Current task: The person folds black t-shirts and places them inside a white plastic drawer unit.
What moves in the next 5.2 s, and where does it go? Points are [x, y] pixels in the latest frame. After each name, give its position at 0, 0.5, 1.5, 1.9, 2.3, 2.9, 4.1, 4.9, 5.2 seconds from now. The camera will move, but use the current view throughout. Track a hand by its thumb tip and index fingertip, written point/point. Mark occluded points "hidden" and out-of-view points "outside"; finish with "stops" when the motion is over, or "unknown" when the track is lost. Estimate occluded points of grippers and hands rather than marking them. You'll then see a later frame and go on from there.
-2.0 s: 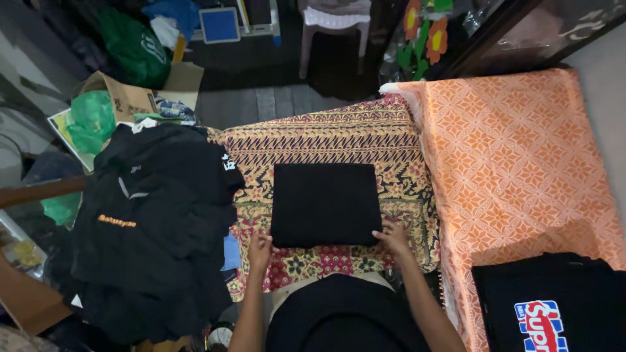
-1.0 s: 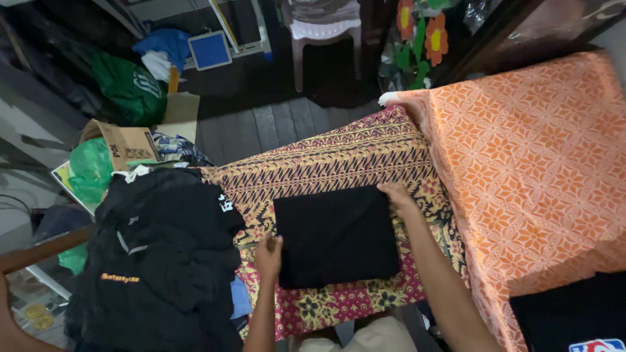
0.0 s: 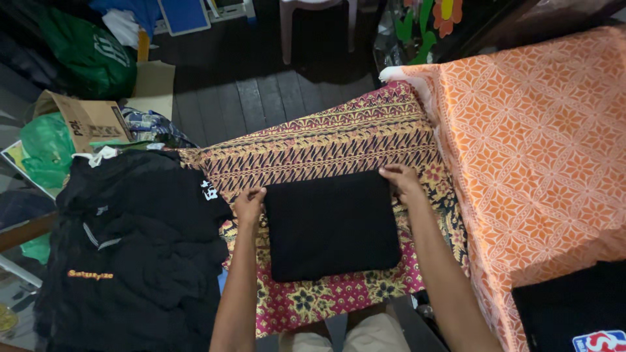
left hand: [265, 189]/[262, 190] [271, 206]/[265, 202] [281, 259]/[273, 253] [325, 276]/[316, 249] [319, 278]/[299, 247] [313, 277]/[299, 254] [306, 197]/[294, 176] [295, 235]/[278, 217] [287, 266]/[278, 243]
right hand: [381, 173]/[384, 167] [385, 189]/[389, 178] [386, 241]/[400, 230] [337, 264]/[336, 238] [319, 259]/[315, 231] [270, 233]/[266, 205] [345, 193]/[356, 165] [374, 218]/[393, 198] [364, 259]/[369, 231]

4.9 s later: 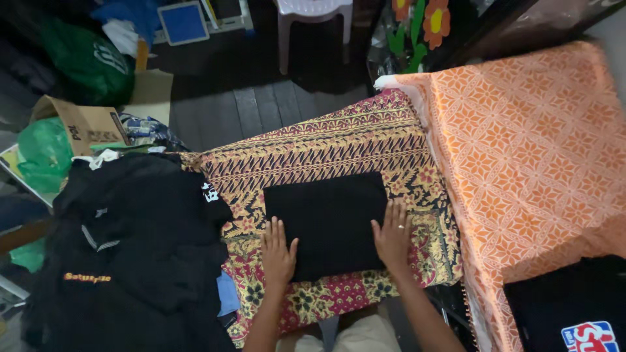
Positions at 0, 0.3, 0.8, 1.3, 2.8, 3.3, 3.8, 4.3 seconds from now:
folded black t-shirt with small grey logo: [328, 226] [328, 226] [333, 228] [343, 249] [339, 248] [340, 241] stops
left hand: [296, 238]/[279, 220] [288, 268]/[279, 246] [287, 265]/[270, 257] [284, 281]/[272, 258] [298, 301]/[292, 294] [293, 295]/[288, 289] [308, 288]/[300, 268] [317, 253]/[302, 234]
right hand: [373, 221]/[391, 201] [363, 261]/[368, 233] [380, 249]/[397, 237] [405, 261]/[412, 236] [402, 273]/[401, 274] [407, 268]/[406, 271] [382, 267]/[384, 252] [355, 236]/[364, 211]

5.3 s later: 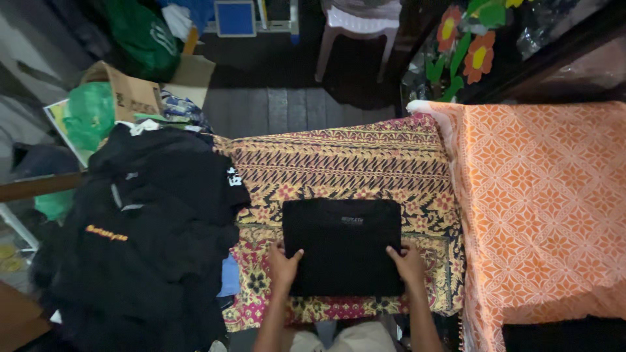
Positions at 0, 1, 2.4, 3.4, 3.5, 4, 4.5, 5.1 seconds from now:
folded black t-shirt with small grey logo: [343, 247] [379, 289] outside stops
left hand: [300, 250]/[278, 239] [327, 265]/[333, 244] outside outside outside outside outside outside
right hand: [389, 249]/[399, 246] [444, 344]/[451, 320] outside outside outside outside outside outside

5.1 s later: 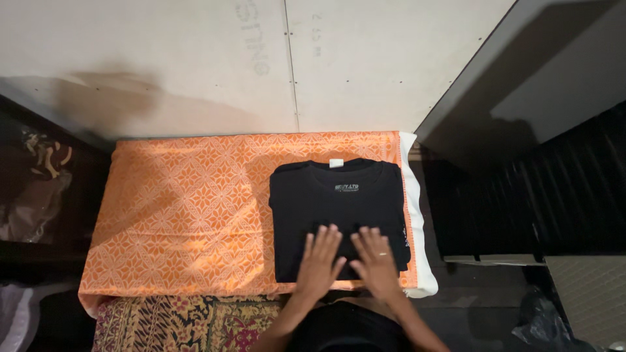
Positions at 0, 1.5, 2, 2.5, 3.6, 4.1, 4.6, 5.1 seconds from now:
folded black t-shirt with small grey logo: [338, 222] [338, 222] [332, 224] [342, 222] [319, 219] [332, 223] [336, 216] [343, 214]
stack of folded black t-shirts: [339, 224] [339, 224] [333, 226] [341, 224] [327, 221] [333, 225] [336, 218] [343, 216]
left hand: [339, 251]/[329, 226] [292, 220]/[281, 212] [281, 216]/[274, 216] [311, 223]/[296, 204] [277, 218]/[273, 205] [285, 195]/[271, 198] [316, 195]/[309, 171] [303, 192]/[283, 174]
right hand: [357, 257]/[362, 232] [327, 245]/[323, 219] [373, 208]/[406, 189] [377, 221]/[386, 212] [351, 234]/[363, 202] [384, 207]/[400, 204] [365, 188]/[374, 163] [381, 191]/[399, 176]

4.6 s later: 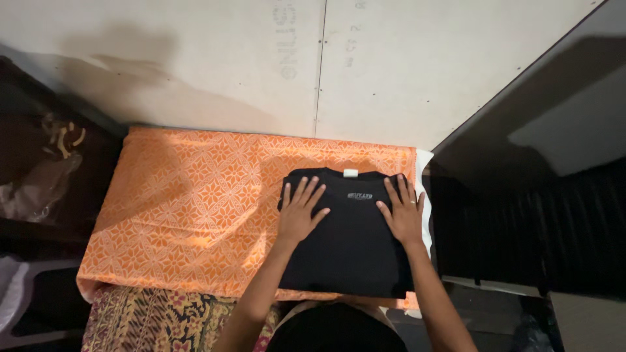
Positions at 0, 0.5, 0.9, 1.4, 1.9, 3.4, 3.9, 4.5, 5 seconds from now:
folded black t-shirt with small grey logo: [347, 234] [354, 233] [363, 238] [367, 236] [366, 237] [357, 239] [383, 272] outside outside
stack of folded black t-shirts: [347, 236] [355, 235] [360, 240] [364, 238] [364, 239] [357, 242] [383, 274] outside outside
left hand: [328, 210]/[322, 185] [315, 207]/[295, 186] [341, 246]/[347, 217] [331, 260]/[329, 219] [337, 251]/[327, 216] [300, 222]/[303, 214] [314, 245]/[321, 233] [454, 351]/[448, 326] outside
right hand: [378, 204]/[389, 180] [395, 209]/[413, 193] [394, 213]/[404, 206] [393, 232]/[399, 213] [397, 227]/[403, 215] [411, 237]/[410, 226] [453, 282]/[452, 265] outside outside

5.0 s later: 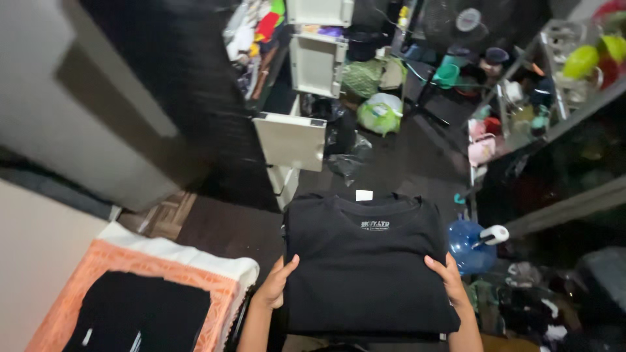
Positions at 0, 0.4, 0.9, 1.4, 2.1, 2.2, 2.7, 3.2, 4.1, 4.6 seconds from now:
folded black t-shirt with small grey logo: [368, 264] [429, 302] [458, 295] [467, 212] [442, 120] [438, 112] [413, 92] [392, 70] [332, 72] [280, 64]
stack of folded black t-shirts: [368, 266] [429, 304] [458, 298] [467, 214] [443, 121] [439, 113] [414, 93] [393, 71] [333, 72] [282, 65]
left hand: [297, 257]/[300, 247] [360, 277]/[365, 268] [388, 273]/[389, 264] [405, 201]/[403, 196] [398, 130]/[391, 128] [397, 126]/[388, 125] [388, 107]/[375, 110] [368, 92]/[355, 97] [313, 79]/[304, 86] [260, 74]/[245, 85]
right hand: [427, 257]/[427, 246] [500, 309]/[494, 291] [528, 298]/[521, 281] [525, 207]/[519, 194] [477, 97]/[469, 90] [470, 88]/[461, 81] [431, 67]/[423, 66] [403, 43]/[394, 44] [342, 55]/[338, 52] [285, 43]/[283, 37]

